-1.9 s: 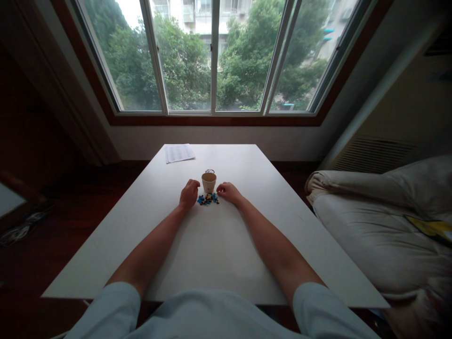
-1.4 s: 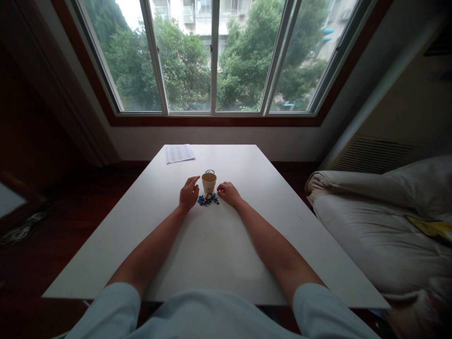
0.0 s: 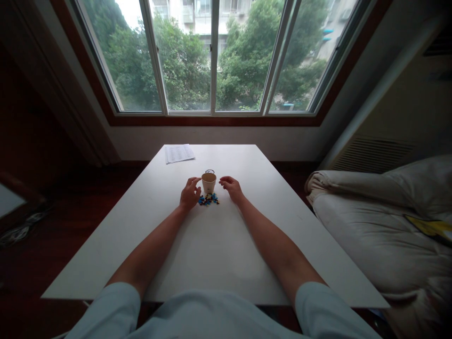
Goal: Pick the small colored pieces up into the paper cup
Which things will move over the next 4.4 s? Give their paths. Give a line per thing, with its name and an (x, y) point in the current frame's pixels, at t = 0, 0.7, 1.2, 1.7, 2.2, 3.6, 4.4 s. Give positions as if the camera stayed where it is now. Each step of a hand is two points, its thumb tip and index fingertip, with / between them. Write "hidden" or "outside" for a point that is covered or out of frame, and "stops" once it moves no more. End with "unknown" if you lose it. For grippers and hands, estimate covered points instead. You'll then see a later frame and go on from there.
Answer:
small colored piece: hidden hidden hidden hidden (215, 193) (220, 183) hidden
left hand: (199, 188)/(202, 179) (199, 188)/(202, 182) (199, 189)/(203, 183) (199, 189)/(202, 185) (201, 194)/(202, 194) (199, 196)/(204, 196) (200, 197)/(206, 196)
right hand: (222, 182)/(221, 180) (216, 177)/(216, 175) (215, 177)/(216, 175) (221, 180)/(219, 178) (218, 194)/(215, 193) (224, 184)/(221, 182) (221, 179)/(216, 174)

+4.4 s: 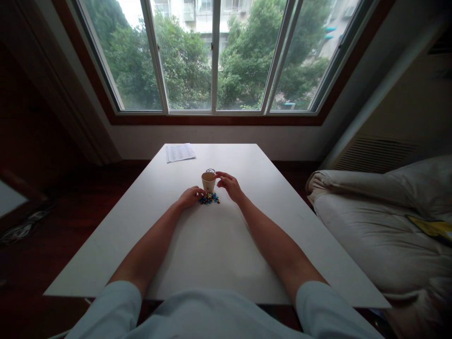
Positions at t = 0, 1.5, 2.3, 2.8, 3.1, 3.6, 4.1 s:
right hand: (221, 178)/(217, 173) (220, 180)/(216, 179) (219, 194)/(215, 192) (219, 193)/(214, 192) (218, 193)/(214, 193) (221, 192)/(216, 192) (218, 193)/(212, 193)

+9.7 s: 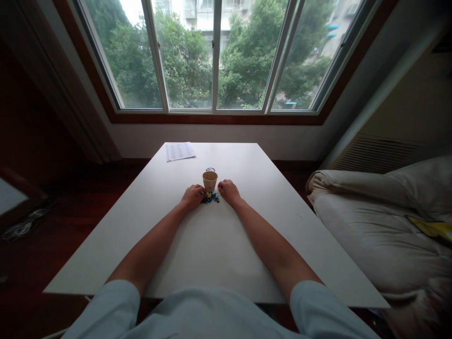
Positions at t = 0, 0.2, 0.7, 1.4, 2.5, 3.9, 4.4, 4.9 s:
small colored piece: (219, 189) (220, 189) (220, 186) (212, 176) hidden hidden hidden hidden
left hand: (204, 194)/(207, 193) (204, 194)/(207, 193) (204, 195)/(207, 194) (205, 194)/(208, 193) (205, 195)/(208, 192) (204, 195)/(207, 194) (201, 194)/(206, 194) (194, 191)/(199, 191)
right hand: (220, 188)/(219, 188) (220, 188)/(220, 188) (222, 185)/(220, 186) (214, 176)/(214, 177) (217, 174)/(216, 175) (222, 193)/(218, 192) stops

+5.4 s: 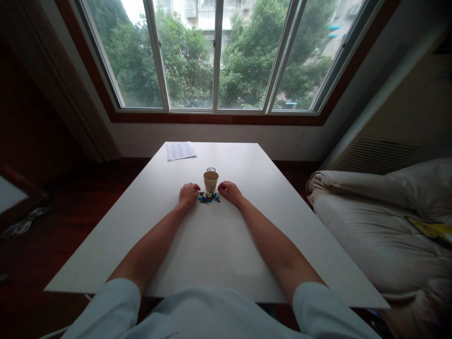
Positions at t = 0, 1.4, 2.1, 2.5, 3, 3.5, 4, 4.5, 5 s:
small colored piece: (218, 191) (220, 188) (217, 173) (217, 172) hidden hidden hidden hidden hidden
left hand: (196, 191)/(200, 191) (197, 191)/(200, 191) (198, 191)/(201, 191) (197, 191)/(201, 191) (201, 191)/(201, 192) (210, 195)/(202, 194) (204, 193)/(205, 194) (209, 197)/(209, 196) (208, 195)/(209, 196)
right hand: (221, 190)/(219, 191) (222, 187)/(219, 188) (218, 173)/(217, 171) (219, 173)/(218, 171) (224, 181)/(223, 181) (214, 194)/(220, 194) (222, 193)/(220, 193) stops

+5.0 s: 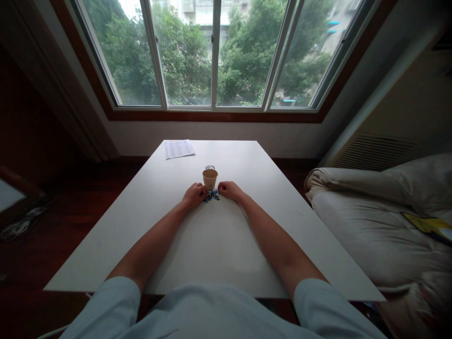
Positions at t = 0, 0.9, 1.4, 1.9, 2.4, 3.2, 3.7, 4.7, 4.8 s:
small colored piece: hidden hidden (216, 190) (219, 177) (214, 175) hidden hidden hidden hidden
right hand: (221, 191)/(219, 191) (221, 193)/(218, 190) (219, 190)/(217, 191) (221, 177)/(219, 177) (216, 177)/(214, 177) (218, 176)/(213, 174) (219, 176)/(213, 174) (223, 185)/(220, 185) (226, 183)/(222, 182)

